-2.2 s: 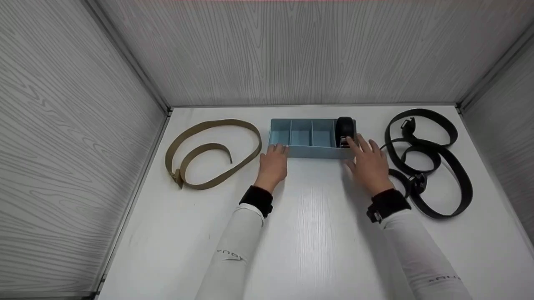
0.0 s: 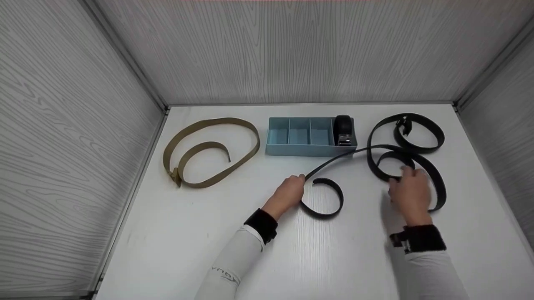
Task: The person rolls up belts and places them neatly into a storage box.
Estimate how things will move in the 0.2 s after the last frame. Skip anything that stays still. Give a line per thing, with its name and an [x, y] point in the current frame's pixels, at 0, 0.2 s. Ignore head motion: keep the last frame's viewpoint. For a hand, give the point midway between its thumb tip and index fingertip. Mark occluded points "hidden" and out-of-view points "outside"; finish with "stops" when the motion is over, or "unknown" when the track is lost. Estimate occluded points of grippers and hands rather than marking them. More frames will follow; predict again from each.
right hand: [393, 172] [433, 186]

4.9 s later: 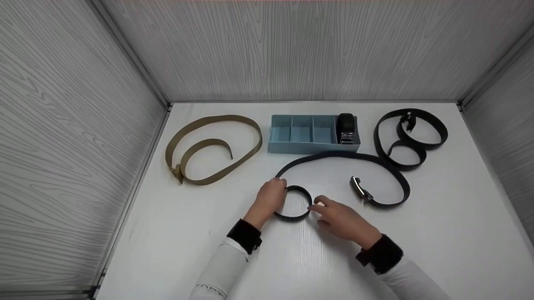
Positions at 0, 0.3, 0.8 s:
left hand: [281, 186] [283, 188] [291, 193]

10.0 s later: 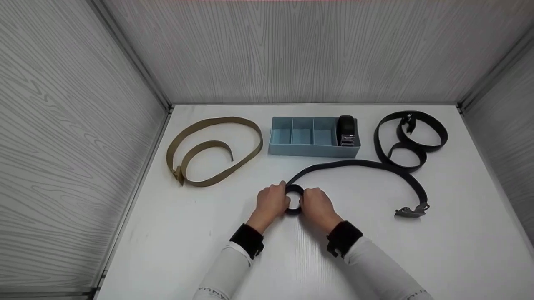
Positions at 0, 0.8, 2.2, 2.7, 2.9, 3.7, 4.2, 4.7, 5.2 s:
left hand: [280, 191] [282, 187] [284, 190] [285, 187] [284, 189] [285, 190] [288, 188] stops
right hand: [301, 197] [301, 198] [302, 199] [304, 195] [305, 192] [299, 182] [296, 181] [303, 183] [309, 181]

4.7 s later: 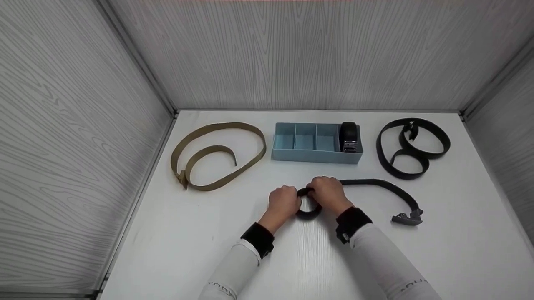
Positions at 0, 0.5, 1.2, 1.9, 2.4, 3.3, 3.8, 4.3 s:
dark belt with silver buckle: [345, 196] [341, 196] [336, 195] [333, 197] [332, 197] [328, 199] [324, 200] [324, 200]
right hand: [306, 188] [312, 186] [313, 192] [314, 196] [319, 200] [319, 198] [332, 184] [359, 188]

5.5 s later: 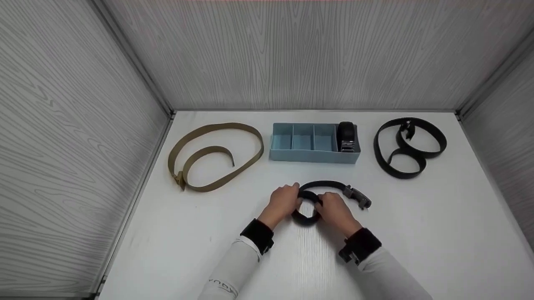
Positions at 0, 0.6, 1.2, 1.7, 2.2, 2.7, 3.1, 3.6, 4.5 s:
dark belt with silver buckle: [321, 201] [322, 202] [320, 204] [317, 206] [318, 206] [316, 208] [314, 210] [316, 204] [317, 198]
left hand: [295, 192] [297, 192] [298, 194] [302, 194] [303, 193] [302, 194] [302, 195] [306, 185] [313, 178]
right hand: [314, 202] [316, 203] [317, 203] [316, 199] [321, 204] [320, 203] [328, 193] [324, 185] [321, 186]

